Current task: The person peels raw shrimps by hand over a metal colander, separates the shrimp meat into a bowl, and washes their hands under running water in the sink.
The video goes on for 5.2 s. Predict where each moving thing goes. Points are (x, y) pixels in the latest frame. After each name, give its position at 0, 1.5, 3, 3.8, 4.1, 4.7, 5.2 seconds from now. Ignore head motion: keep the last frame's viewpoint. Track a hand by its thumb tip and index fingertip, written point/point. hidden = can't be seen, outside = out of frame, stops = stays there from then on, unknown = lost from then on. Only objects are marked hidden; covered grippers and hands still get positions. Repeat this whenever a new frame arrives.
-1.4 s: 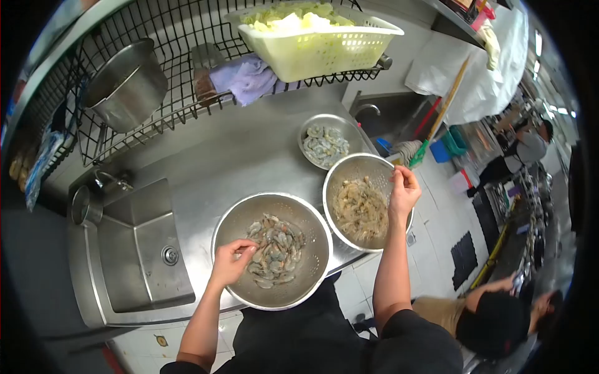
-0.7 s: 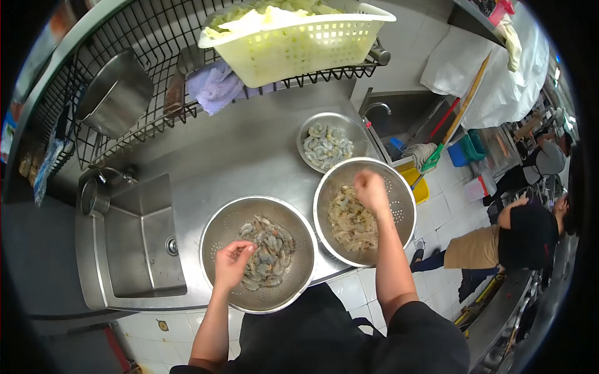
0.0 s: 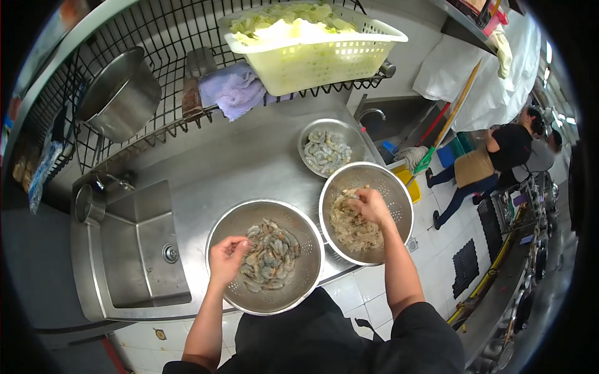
raw grey shrimp: hidden hidden hidden hidden (287, 241) (291, 231) (336, 229)
left hand: (246, 241)/(248, 239) (153, 215)/(153, 220) (124, 188)/(129, 190) (150, 179)/(152, 179) (224, 231)/(219, 224) (290, 230)/(290, 227) (340, 220)/(333, 221)
right hand: (350, 199)/(355, 201) (144, 215)/(147, 213) (120, 188)/(124, 193) (290, 249)/(295, 246) (290, 245)/(294, 240) (302, 240)/(302, 232) (335, 241)/(339, 233)

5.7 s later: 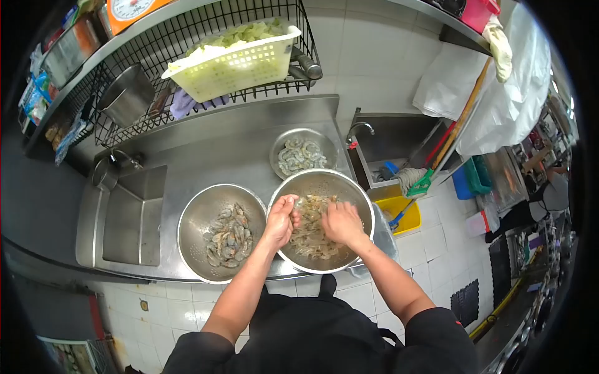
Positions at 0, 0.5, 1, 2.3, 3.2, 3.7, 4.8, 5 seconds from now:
raw grey shrimp: (293, 203) (307, 204) (306, 213) (300, 216) (303, 222) (311, 223) (292, 222) (289, 216)
left hand: (293, 194)/(297, 196) (303, 199)/(306, 196) (301, 210)/(304, 203) (298, 211)/(297, 207) (299, 219)/(300, 217) (306, 221)/(307, 217) (286, 216)/(284, 213) (275, 213)/(274, 212)
right hand: (325, 211)/(331, 204) (311, 214)/(309, 211) (322, 210)/(320, 207) (308, 218)/(303, 212) (306, 220)/(306, 219) (313, 218)/(311, 221) (298, 225)/(300, 218) (291, 211)/(291, 213)

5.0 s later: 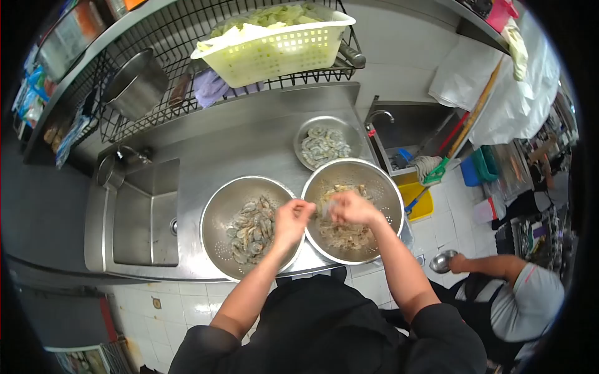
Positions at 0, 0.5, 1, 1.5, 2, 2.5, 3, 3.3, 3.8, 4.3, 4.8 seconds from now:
raw grey shrimp: hidden (266, 222) (314, 206) (337, 206) (338, 204) (342, 197) (339, 204) (340, 208) (348, 203) (345, 202) (338, 203)
left hand: (310, 205)/(308, 204) (264, 220)/(264, 214) (313, 208)/(311, 197) (336, 201)/(338, 201) (334, 196)/(334, 195) (339, 198)/(333, 195) (334, 195)/(334, 191) (336, 193)/(335, 190) (344, 202)/(345, 195) (342, 197)/(343, 193) (334, 198)/(335, 195)
right hand: (327, 203)/(326, 205) (316, 208)/(317, 208) (321, 207)/(324, 204) (342, 208)/(347, 204) (353, 208)/(359, 200) (343, 203)/(340, 209) (342, 210)/(344, 215) (348, 212)/(351, 216) (355, 198)/(352, 194) (351, 198)/(346, 194) (343, 206)/(345, 203)

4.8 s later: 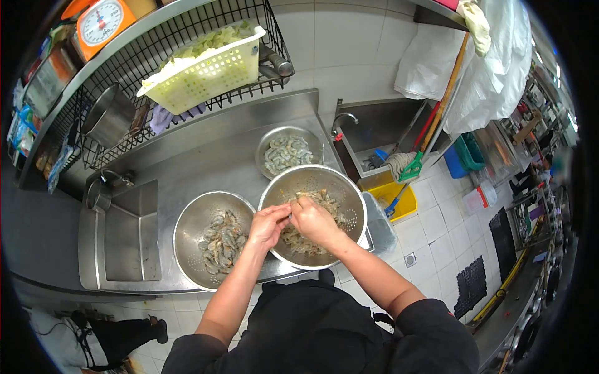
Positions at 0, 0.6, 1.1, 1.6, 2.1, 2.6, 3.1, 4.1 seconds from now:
raw grey shrimp: hidden hidden hidden hidden (229, 237) (267, 211) (290, 211) (287, 200)
left hand: (286, 205)/(288, 202) (290, 209)/(289, 206) (284, 215)/(281, 213) (224, 235)/(226, 233) (229, 242)/(228, 234) (261, 208)/(265, 204) (284, 192)/(289, 202) (284, 200)/(287, 191)
right hand: (294, 213)/(295, 209) (298, 208)/(301, 206) (309, 211)/(296, 199) (277, 181)/(276, 177) (244, 233)/(243, 229) (270, 216)/(278, 216) (298, 224)/(303, 216) (306, 220)/(310, 218)

